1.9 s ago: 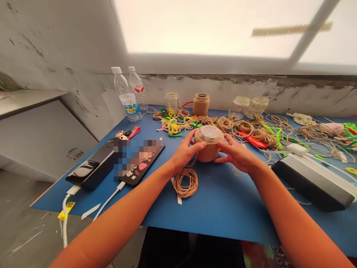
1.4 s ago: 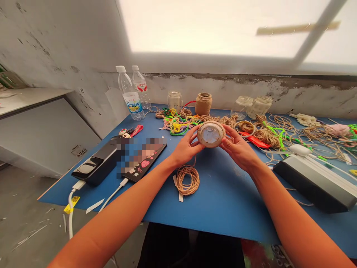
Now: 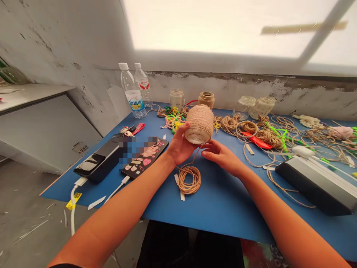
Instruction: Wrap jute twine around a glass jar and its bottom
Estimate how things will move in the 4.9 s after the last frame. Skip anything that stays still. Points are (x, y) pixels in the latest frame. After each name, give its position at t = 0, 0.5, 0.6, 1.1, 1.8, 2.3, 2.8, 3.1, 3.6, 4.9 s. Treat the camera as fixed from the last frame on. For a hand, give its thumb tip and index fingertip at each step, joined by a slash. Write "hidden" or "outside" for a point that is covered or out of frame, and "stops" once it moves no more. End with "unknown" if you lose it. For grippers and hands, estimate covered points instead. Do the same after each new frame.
twine-wrapped glass jar: (199, 124) (211, 131) (214, 134) (218, 141) (214, 138) (204, 134) (202, 131) (200, 131) (200, 130) (205, 134)
coil of jute twine: (189, 180) (189, 180) (189, 180) (189, 180) (189, 180) (189, 180) (189, 180) (203, 187) (236, 152) (254, 152)
left hand: (191, 122)/(201, 122) (209, 138)/(203, 123) (216, 149)/(204, 124) (215, 141)/(210, 131) (217, 147)/(209, 132) (209, 152)/(197, 124) (205, 148)/(194, 124) (206, 148)/(194, 123) (206, 147)/(195, 124) (211, 149)/(201, 126)
right hand: (201, 154)/(199, 143) (228, 127)/(217, 130) (226, 129)/(217, 128) (222, 136)/(220, 127) (222, 139)/(219, 127) (215, 141)/(214, 132) (192, 176)/(189, 162) (205, 180)/(192, 180) (236, 139)/(229, 134) (207, 142)/(209, 123)

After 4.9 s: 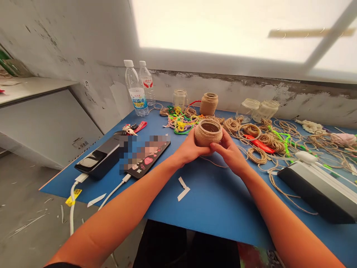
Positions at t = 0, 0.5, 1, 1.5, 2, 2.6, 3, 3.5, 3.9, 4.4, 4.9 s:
left hand: (214, 150)/(204, 127) (200, 155)/(201, 129) (208, 153)/(205, 134) (213, 149)/(206, 126) (210, 139)/(198, 125) (210, 141)/(200, 116) (203, 158)/(208, 123) (203, 154)/(221, 132) (203, 154)/(221, 133) (199, 152)/(214, 125) (196, 150)/(201, 117)
right hand: (210, 143)/(213, 125) (223, 142)/(223, 126) (223, 139)/(222, 129) (213, 147)/(213, 131) (208, 159)/(209, 158) (210, 154)/(209, 156) (212, 157)/(211, 159) (214, 156)/(212, 158) (215, 155)/(212, 158) (214, 154)/(212, 158) (209, 150)/(211, 153)

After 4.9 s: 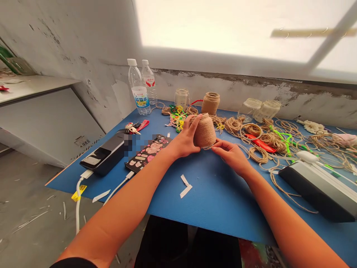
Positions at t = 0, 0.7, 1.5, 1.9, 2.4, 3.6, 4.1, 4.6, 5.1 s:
twine-wrapped glass jar: (205, 132) (204, 131) (210, 136) stops
left hand: (198, 149)/(203, 116) (204, 149)/(201, 117) (203, 153)/(216, 130) (204, 153)/(220, 132) (204, 154)/(219, 132) (207, 153)/(218, 130) (205, 154)/(218, 131) (206, 153)/(217, 129) (206, 153)/(215, 128)

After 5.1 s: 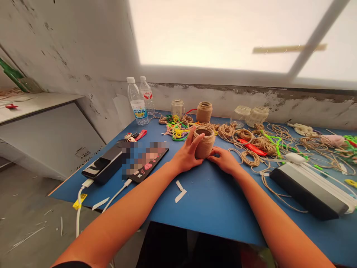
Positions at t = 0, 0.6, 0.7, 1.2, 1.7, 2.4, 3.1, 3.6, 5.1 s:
left hand: (201, 159)/(206, 135) (201, 158)/(205, 134) (201, 158)/(205, 133) (203, 157)/(199, 130) (202, 158)/(201, 130) (199, 155)/(205, 132) stops

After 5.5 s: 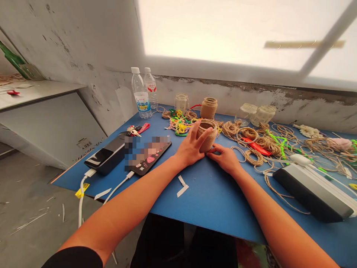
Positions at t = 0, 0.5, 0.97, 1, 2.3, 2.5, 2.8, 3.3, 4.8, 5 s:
twine-wrapped glass jar: (206, 136) (207, 136) (207, 137) (207, 137) (207, 137) (207, 137) (206, 137) (203, 134) (202, 133) (201, 132)
left hand: (202, 150)/(212, 130) (201, 150)/(212, 131) (202, 151)/(213, 132) (202, 151)/(213, 132) (202, 153)/(212, 130) (202, 153)/(211, 130) (203, 152)/(211, 130) (201, 151)/(204, 123) (202, 150)/(200, 122) (203, 148)/(196, 121)

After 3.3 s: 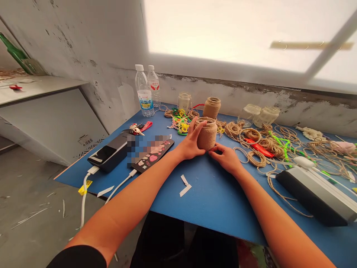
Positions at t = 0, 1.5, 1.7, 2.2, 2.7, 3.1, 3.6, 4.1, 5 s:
left hand: (204, 151)/(208, 123) (204, 150)/(204, 121) (205, 148)/(200, 120) (205, 149)/(202, 123) (202, 151)/(212, 128) (205, 151)/(209, 126) (203, 150)/(213, 129) (201, 151)/(212, 127) (207, 151)/(208, 125)

